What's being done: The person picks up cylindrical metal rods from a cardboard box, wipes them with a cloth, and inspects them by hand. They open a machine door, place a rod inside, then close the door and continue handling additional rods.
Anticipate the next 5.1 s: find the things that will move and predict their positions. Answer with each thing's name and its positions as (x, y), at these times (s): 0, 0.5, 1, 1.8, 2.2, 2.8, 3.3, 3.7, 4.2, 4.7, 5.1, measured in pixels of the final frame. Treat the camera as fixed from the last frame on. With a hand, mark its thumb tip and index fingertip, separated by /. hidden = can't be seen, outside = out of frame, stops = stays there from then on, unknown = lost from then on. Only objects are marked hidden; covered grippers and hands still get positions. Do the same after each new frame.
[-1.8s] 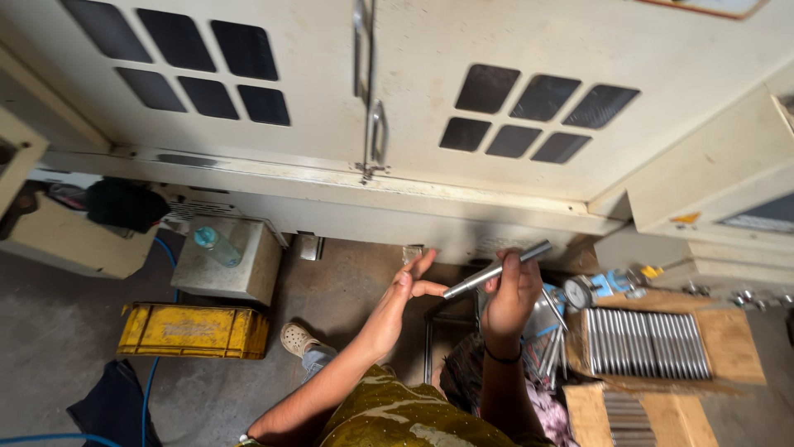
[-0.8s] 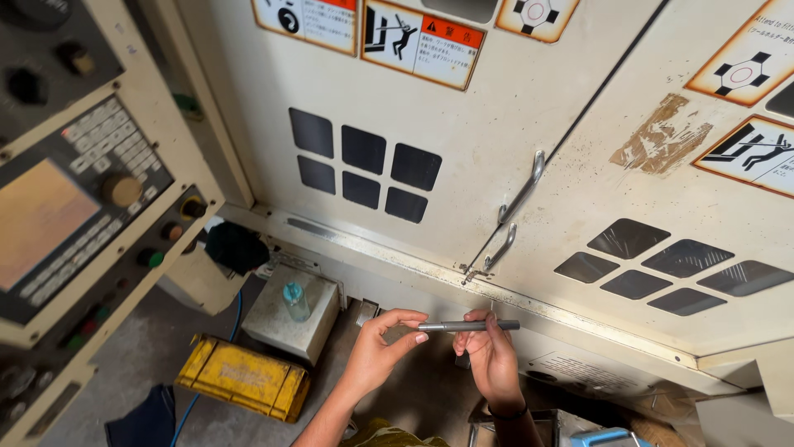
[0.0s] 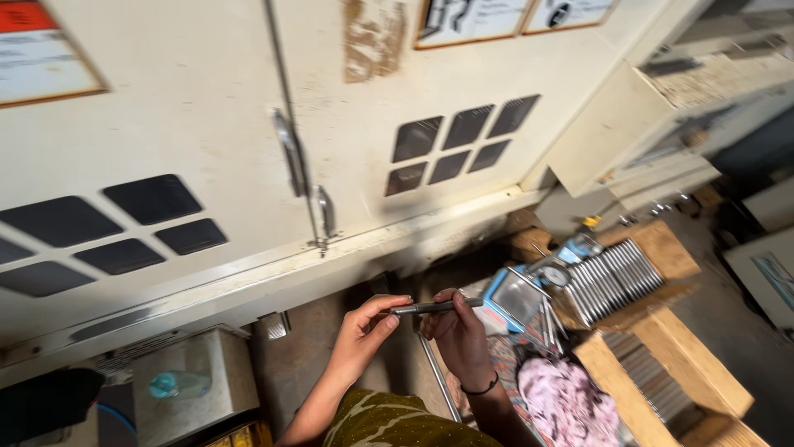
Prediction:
cylindrical steel rod: (434, 307) (509, 331) (517, 367) (525, 372) (503, 352) (438, 351) (388, 329) (354, 265) (291, 249) (365, 232) (341, 234)
cream sliding machine door with long handle: (136, 161) (136, 161) (136, 161) (136, 161) (136, 161) (136, 161) (136, 161) (136, 161) (136, 161) (136, 161) (38, 175)
dark patterned cloth: (506, 366) (518, 365) (528, 364) (539, 382) (552, 381) hidden hidden hidden hidden hidden hidden
left hand: (397, 318)/(406, 299) (470, 321)/(485, 315) (493, 317)/(507, 326) (500, 323)/(515, 331) (498, 340)/(507, 346) (416, 378)/(412, 359) (364, 355)/(358, 336) (266, 296)/(267, 286) (250, 248)/(234, 241) (305, 156)/(306, 148) (269, 178)/(272, 186)
right hand: (460, 294)/(439, 301) (520, 332)/(498, 332) (518, 384)/(524, 367) (571, 381)/(572, 373) (508, 364)/(499, 356) (466, 332)/(448, 333) (398, 301)/(376, 322) (358, 254)/(337, 267) (319, 236)/(294, 243) (378, 223)/(357, 223) (357, 224)/(332, 228)

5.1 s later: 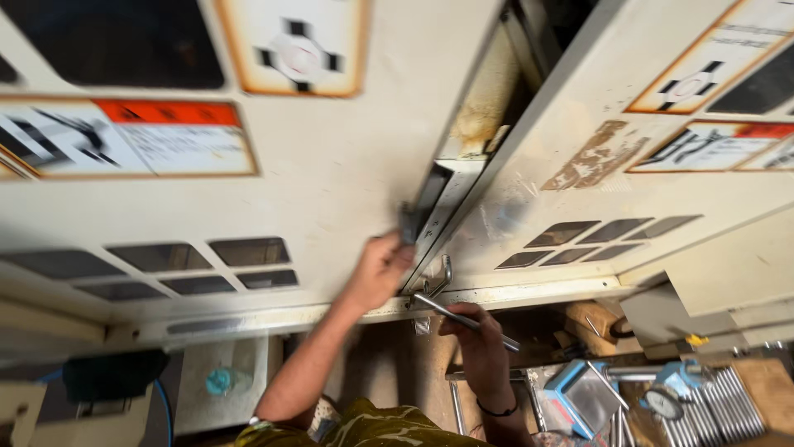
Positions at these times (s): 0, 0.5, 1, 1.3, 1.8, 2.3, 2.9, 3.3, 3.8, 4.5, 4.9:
cylindrical steel rod: (466, 322) (341, 275) (237, 145) (251, 118) (230, 143) (236, 143) (237, 142) (226, 139) (212, 138) stops
cylindrical steel rod: hidden hidden (208, 138) (227, 138) (222, 179) (224, 178) (231, 175) (220, 177) (216, 188) (220, 163) hidden
cream sliding machine door with long handle: (198, 192) (76, 216) (8, 186) outside outside outside outside outside outside outside outside
left hand: (412, 248)/(410, 255) (179, 255)/(198, 262) (44, 282)/(74, 273) (0, 295)/(39, 283) outside/(17, 285) outside/(18, 284) outside/(15, 285) outside/(13, 285) outside/(11, 286) outside/(13, 289) outside/(15, 291)
right hand: (488, 317)/(457, 310) (347, 268)/(338, 270) (245, 121)/(240, 125) (263, 112)/(254, 100) (245, 132)/(226, 129) (251, 133)/(231, 129) (252, 130)/(235, 130) (242, 125)/(217, 124) (217, 121)/(199, 130) (219, 149)/(230, 129) (218, 145)/(229, 127)

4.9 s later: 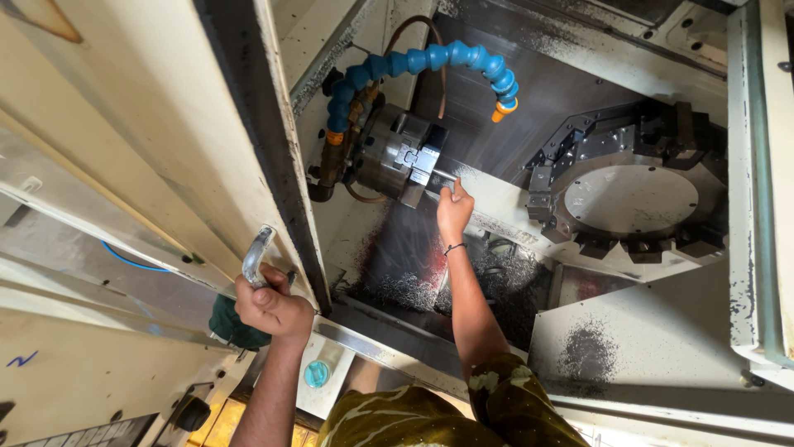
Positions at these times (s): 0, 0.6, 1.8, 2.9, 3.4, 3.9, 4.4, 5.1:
cream sliding machine door with tape residue: hidden outside outside outside (792, 421) outside outside outside
left hand: (258, 295)/(275, 279) (254, 282)/(268, 275) outside outside outside outside outside (660, 413)/(666, 412)
right hand: (446, 184)/(461, 169) (461, 185)/(458, 174) outside outside outside outside outside outside

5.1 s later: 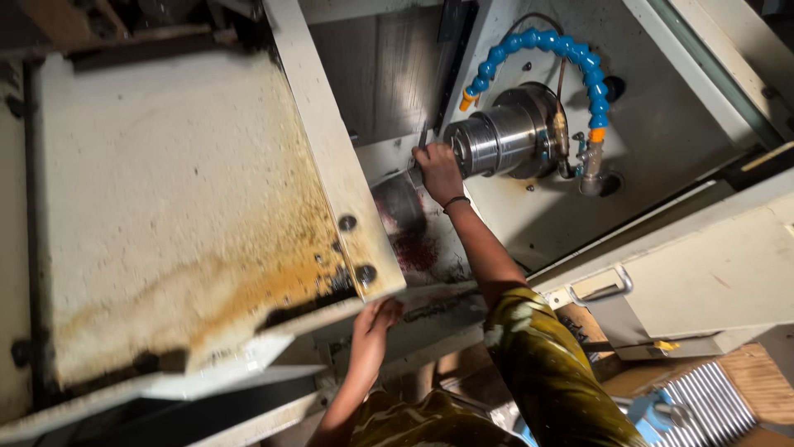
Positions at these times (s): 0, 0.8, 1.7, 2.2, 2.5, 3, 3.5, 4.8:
cylindrical steel rod: (422, 140) (429, 167) (441, 155) (446, 154) (446, 154) (447, 154) (445, 155) hidden
cylindrical steel rod: (463, 180) (471, 191) (466, 187) (464, 196) (464, 196) (464, 196) (464, 194) hidden
cream sliding machine door with tape residue: (670, 236) (670, 236) (670, 236) (670, 236) (670, 236) (670, 236) (670, 236) (696, 219)
left hand: (386, 314)/(394, 306) (387, 319)/(397, 319) (379, 330)/(381, 334) (387, 307)/(392, 304) (395, 285)/(399, 283) (392, 288)/(398, 287) (389, 296)/(395, 295) (446, 395)/(453, 384)
right hand: (423, 160)/(412, 146) (430, 176)/(429, 167) (426, 165)/(424, 142) (427, 155)/(425, 154) (427, 156)/(425, 154) (427, 158)/(424, 156) (425, 158)/(424, 156) (613, 281)/(608, 280)

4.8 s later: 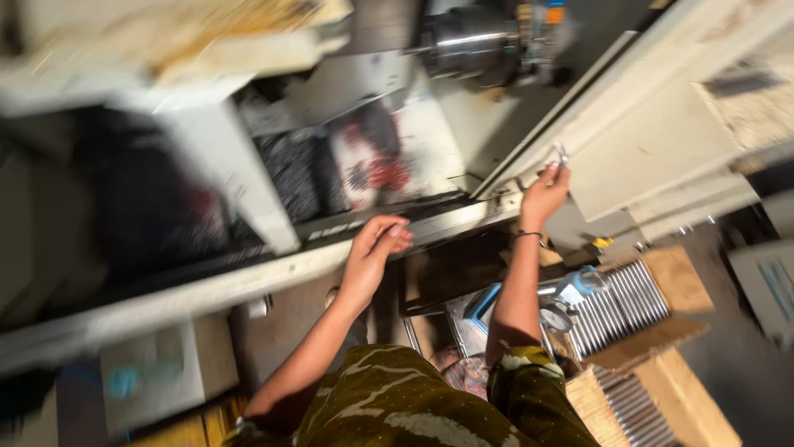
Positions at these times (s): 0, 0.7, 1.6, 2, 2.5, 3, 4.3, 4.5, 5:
cylindrical steel rod: hidden hidden hidden hidden hidden hidden (99, 381) (159, 361) (285, 319)
cream sliding machine door with long handle: hidden outside outside outside (24, 257) (35, 200) (34, 215) stops
cream sliding machine door with tape residue: (627, 87) (431, 168) (305, 199) (357, 157) (397, 165) (342, 226) (273, 187) (273, 187) (440, 121)
left hand: (396, 229)/(404, 224) (251, 267)/(247, 253) outside (24, 273)/outside (211, 240)/(198, 217) (264, 278)/(220, 239) outside (129, 341)/(98, 308) (275, 287)/(203, 226)
right hand: (555, 157)/(552, 161) (380, 212)/(377, 220) (288, 242)/(283, 238) (277, 244)/(275, 234) (273, 249)/(273, 238) (277, 279)/(302, 232) (70, 397)/(53, 377) (299, 262)/(297, 246) (281, 254)/(282, 235)

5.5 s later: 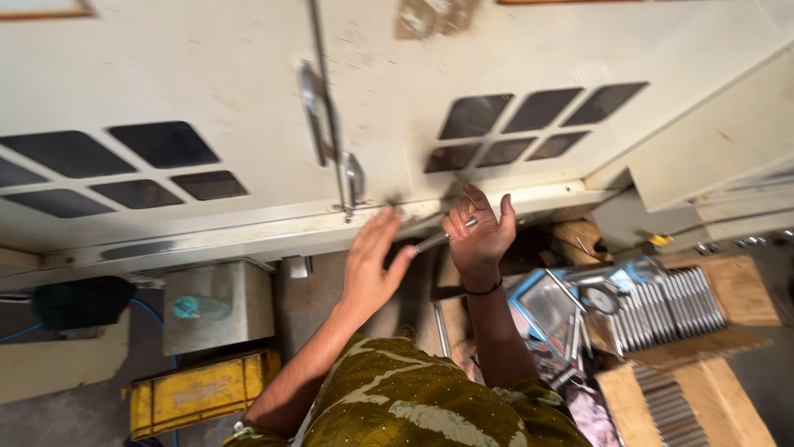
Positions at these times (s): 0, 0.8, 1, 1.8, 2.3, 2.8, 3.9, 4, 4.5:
cylindrical steel rod: (444, 235) (463, 282) (443, 308) (423, 418) outside outside outside outside outside
left hand: (409, 248)/(394, 213) (443, 295)/(444, 271) (426, 323)/(426, 304) (432, 423)/(434, 403) outside outside outside outside outside
right hand: (508, 199)/(466, 191) (486, 272)/(487, 232) (451, 300)/(442, 274) (476, 413)/(465, 381) outside outside outside outside outside

